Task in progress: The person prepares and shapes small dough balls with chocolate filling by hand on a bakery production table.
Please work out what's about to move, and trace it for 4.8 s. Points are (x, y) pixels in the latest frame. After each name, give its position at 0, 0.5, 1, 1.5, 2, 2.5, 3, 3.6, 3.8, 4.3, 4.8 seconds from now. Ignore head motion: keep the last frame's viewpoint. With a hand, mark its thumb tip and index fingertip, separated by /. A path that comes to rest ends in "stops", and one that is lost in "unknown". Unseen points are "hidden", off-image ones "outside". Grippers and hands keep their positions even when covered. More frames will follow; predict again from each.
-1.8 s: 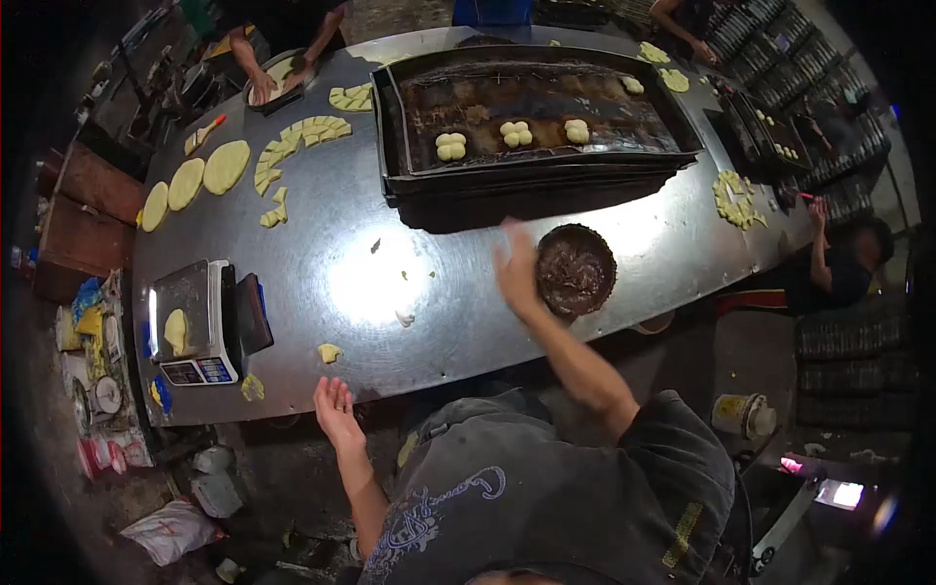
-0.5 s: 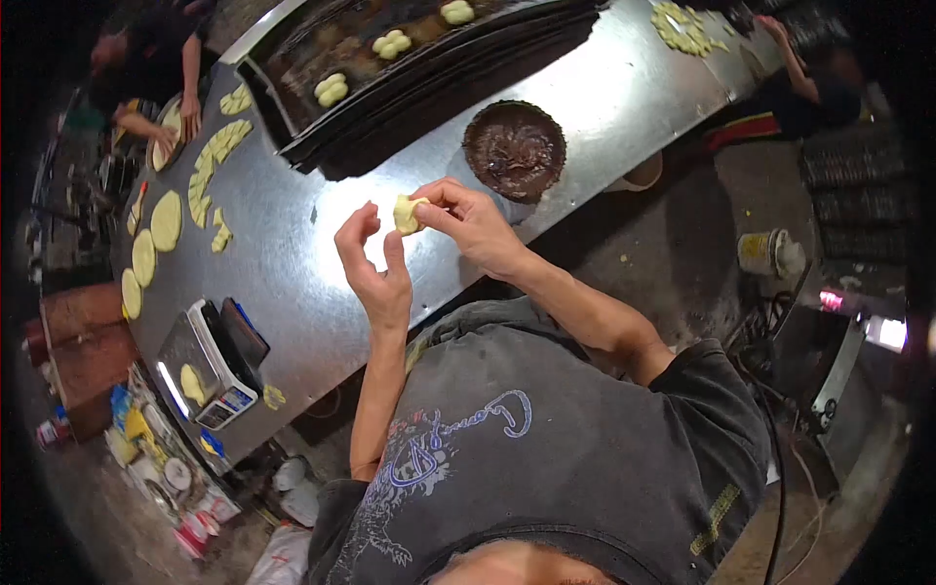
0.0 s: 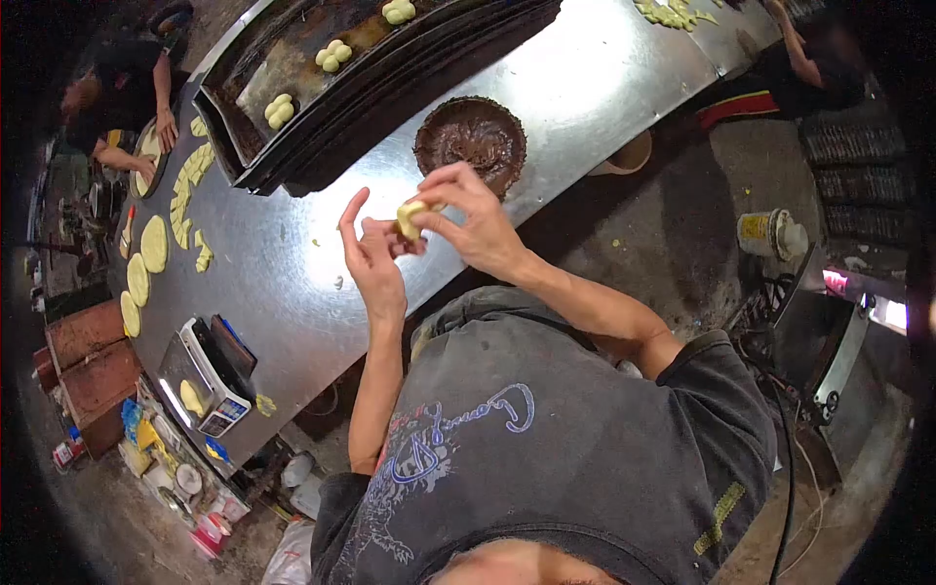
small yellow dough piece: (411, 219) (465, 224) (477, 146) (383, 195) (295, 275) (276, 296) (252, 322) (250, 340) (248, 329) (376, 242) (379, 241)
left hand: (377, 221)/(381, 197) (491, 219)/(457, 169) (436, 202)/(454, 205) (384, 235)/(388, 217) (268, 308)/(273, 293) (249, 301)/(273, 287) (227, 347)/(231, 325) (210, 395)/(240, 355) (210, 367)/(235, 331) (226, 329)/(237, 317) (195, 267)/(189, 261)
right hand: (419, 219)/(418, 203) (456, 203)/(447, 203) (471, 137)/(473, 137) (390, 187)/(371, 184) (275, 288)/(283, 287) (250, 343)/(238, 331) (228, 336)/(232, 327) (214, 362)/(221, 354) (228, 359)/(213, 343) (345, 283)/(343, 261) (205, 264)/(201, 258)

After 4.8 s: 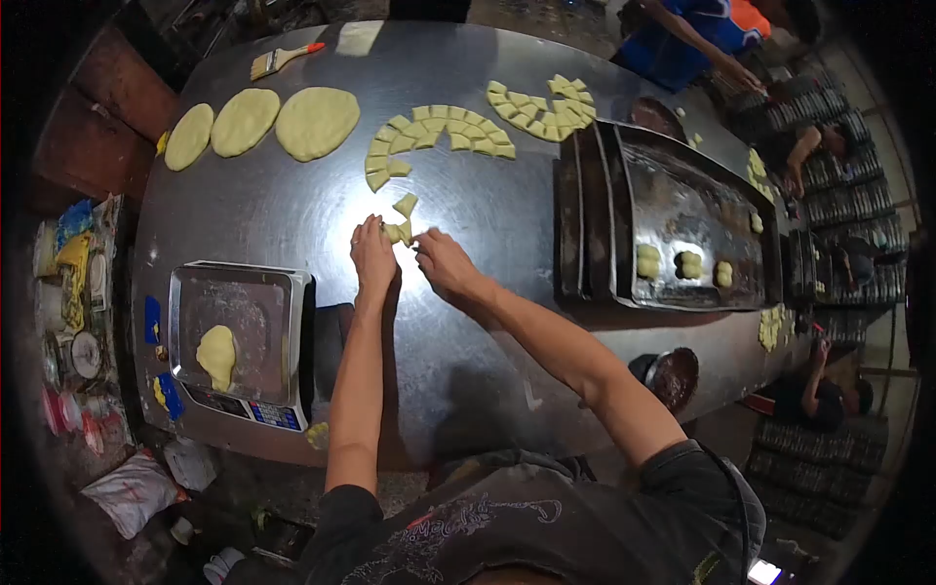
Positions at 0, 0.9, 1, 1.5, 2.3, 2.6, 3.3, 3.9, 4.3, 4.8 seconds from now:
small yellow dough piece: (407, 234) (487, 415) (500, 407) (563, 469) (610, 501) (654, 508) (706, 456) (688, 386) (686, 425) (679, 466)
small yellow dough piece: (393, 233) (451, 411) stops
small yellow dough piece: (405, 205) (405, 205) (405, 205) (405, 205) (486, 344) (480, 336) stops
left hand: (384, 232)/(379, 215) (426, 269)/(421, 248) (428, 235)/(429, 210) (432, 278)/(425, 247) (501, 364)/(484, 347) (626, 480)/(639, 430) (694, 473)/(708, 440) (646, 408)/(635, 404) (679, 443)/(661, 410) (641, 471)/(637, 445)
right hand: (420, 258)/(414, 242) (494, 417)/(475, 405) (509, 410)/(487, 395) (551, 466)/(543, 447) (586, 498)/(584, 472) (618, 495)/(618, 480) (701, 437)/(696, 437) (684, 381)/(681, 379) (697, 406)/(679, 412) (703, 432)/(687, 446)

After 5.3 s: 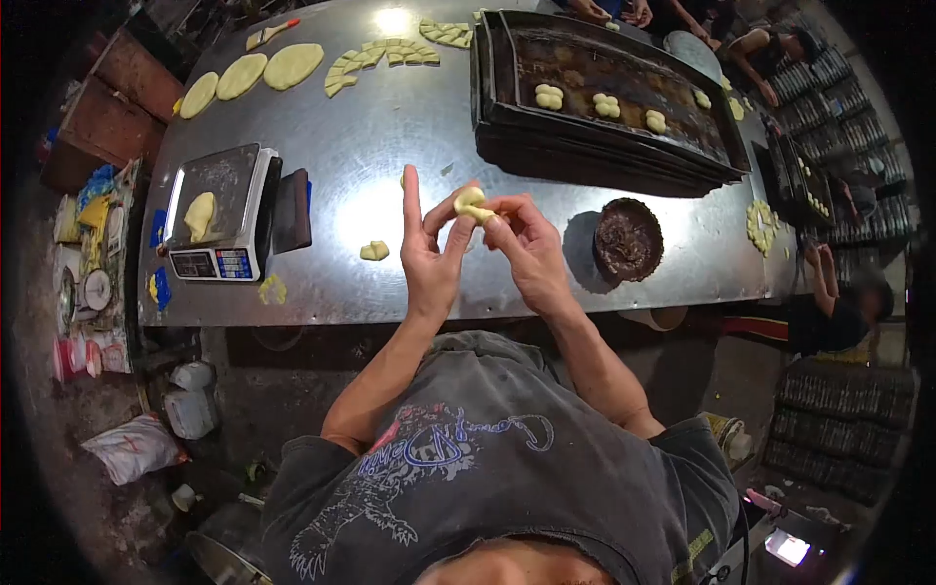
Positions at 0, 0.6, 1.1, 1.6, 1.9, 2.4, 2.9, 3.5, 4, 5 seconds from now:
small yellow dough piece: (472, 205) (526, 232) (588, 207) (570, 245) (548, 257) (528, 244) stops
small yellow dough piece: (379, 250) (379, 250) (379, 250) (379, 250) (379, 250) (379, 250) (427, 240) (524, 235) (610, 264) (551, 212)
small yellow dough piece: (367, 252) (367, 252) (367, 252) (367, 252) (367, 252) (367, 252) (415, 241) (379, 228) stops
left hand: (474, 216)/(415, 171) (522, 193)/(530, 180) (596, 216)/(593, 184) (557, 216)/(579, 250) (523, 223)/(540, 237) (408, 263)/(414, 259) (419, 244)/(424, 231) (501, 218)/(489, 196) (638, 283)/(641, 226) (553, 233)/(552, 223)
right hand: (487, 221)/(481, 204) (521, 260)/(533, 248) (596, 203)/(594, 197) (572, 220)/(576, 220) (560, 259)/(556, 239) (522, 252)/(523, 232) (457, 258)/(455, 241) (531, 235)/(535, 231) (616, 247)/(606, 241) (580, 218)/(563, 204)

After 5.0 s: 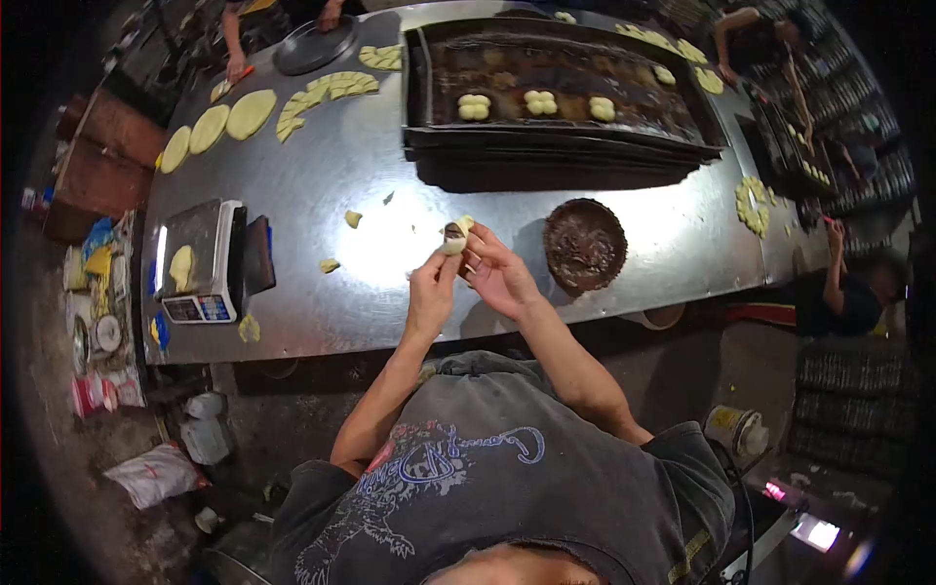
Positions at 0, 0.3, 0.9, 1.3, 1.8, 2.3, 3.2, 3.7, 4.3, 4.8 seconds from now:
small yellow dough piece: (455, 237) (383, 259) (378, 276) (428, 262) (463, 259) (489, 270) stops
small yellow dough piece: (329, 265) (329, 265) (329, 265) (329, 265) (329, 265) (329, 265) (418, 272) (460, 295) (586, 236) (466, 232)
left hand: (458, 258)/(462, 247) (371, 257)/(390, 251) (368, 240)/(391, 256) (415, 248)/(429, 235) (438, 236)/(486, 245) (413, 321)/(414, 316) (399, 260)/(401, 242) (504, 312)/(501, 262) (471, 291)/(473, 285) (470, 254)/(475, 241)
right hand: (479, 240)/(464, 227) (384, 271)/(386, 272) (362, 289)/(364, 273) (424, 242)/(428, 241) (458, 239)/(462, 241) (484, 268)/(489, 262) (409, 273)/(417, 257) (479, 279)/(472, 273) (588, 234)/(593, 237) (496, 234)/(476, 222)

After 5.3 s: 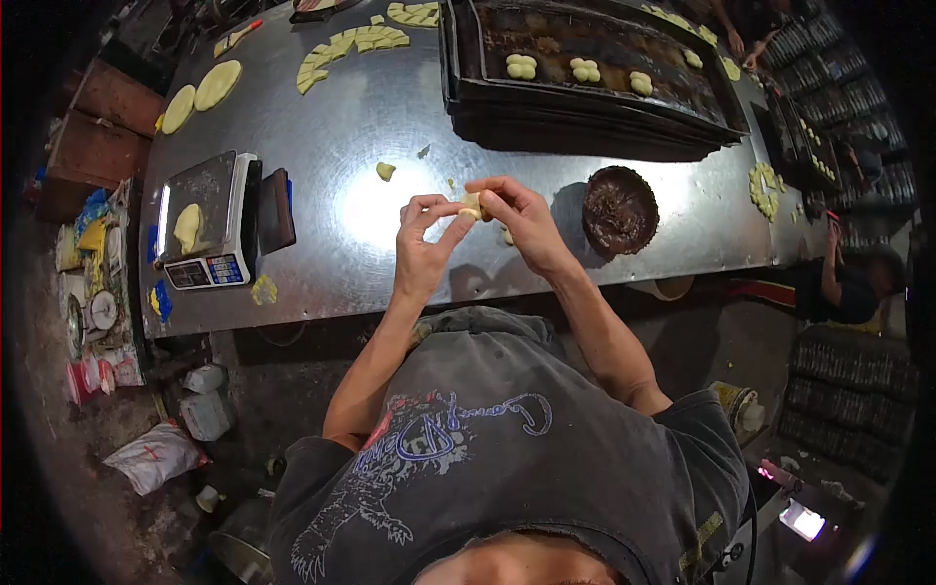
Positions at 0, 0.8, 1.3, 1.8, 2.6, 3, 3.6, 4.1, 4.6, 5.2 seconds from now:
small yellow dough piece: (513, 237) (513, 237) (513, 237) (513, 237) (505, 236) (449, 190) (520, 193) (569, 198) (683, 96) (679, 93)
small yellow dough piece: (508, 223) (508, 223) (508, 223) (508, 223) (504, 231) (448, 180) (518, 187) (567, 195) (678, 91) (677, 89)
small yellow dough piece: (509, 235) (509, 235) (509, 235) (509, 235) hidden hidden hidden hidden (685, 101) (688, 101)
small yellow dough piece: (471, 206) (525, 207) (551, 235) (530, 206) hidden hidden hidden hidden (685, 93) (687, 93)
left hand: (465, 221)/(464, 212) (526, 207)/(531, 184) (540, 210)/(568, 236) (508, 230)/(486, 210) (473, 217)/(464, 208) (383, 169)/(446, 137) (478, 158)/(491, 155) (532, 166)/(553, 173) (436, 193)/(443, 192) (458, 171)/(454, 170)
right hand: (479, 202)/(468, 196) (530, 193)/(532, 195) (549, 222)/(548, 224) (531, 216)/(527, 201) (499, 243)/(504, 222) (448, 198)/(459, 150) (481, 203)/(475, 197) (562, 188)/(555, 185) (695, 69)/(676, 77) (664, 95)/(674, 76)

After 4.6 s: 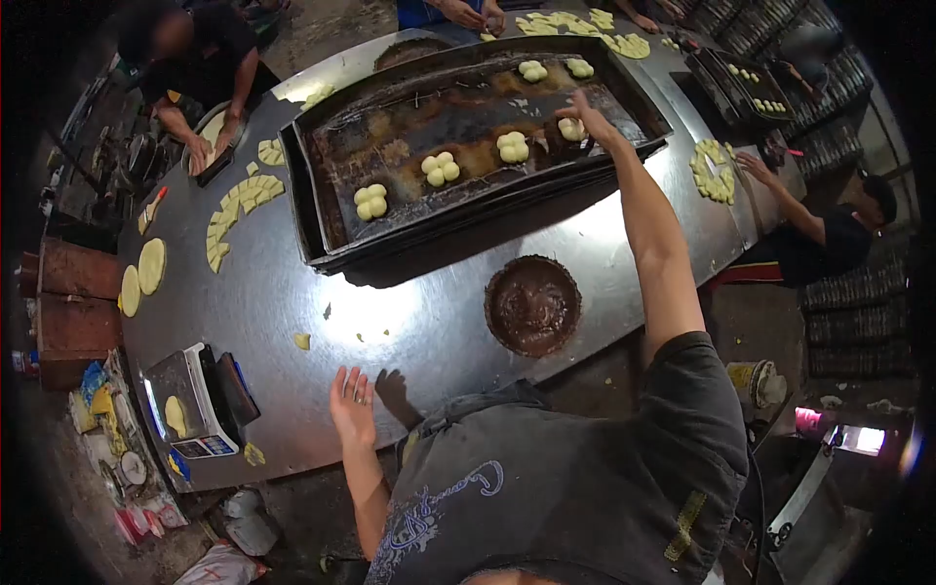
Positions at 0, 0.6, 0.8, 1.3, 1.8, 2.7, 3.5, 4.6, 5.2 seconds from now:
small yellow dough piece: (301, 341) (301, 341) (300, 339) (387, 375) (447, 356) (542, 324) (373, 396) (341, 427) (308, 445)
left hand: (332, 380)/(344, 367) (344, 350)/(346, 341) (318, 341)/(304, 333) (389, 390)/(347, 349) (386, 473)/(384, 445) (424, 405)/(430, 392) (367, 420)/(373, 400) (324, 450)/(332, 425) (265, 451)/(314, 438)
right hand: (574, 92)/(559, 109) (548, 142)/(557, 108) (532, 146)/(535, 129) (414, 378)/(412, 373) (375, 456)/(368, 435) (546, 302)/(536, 320) (378, 425)/(375, 404) (326, 437)/(333, 424) (296, 446)/(295, 436)

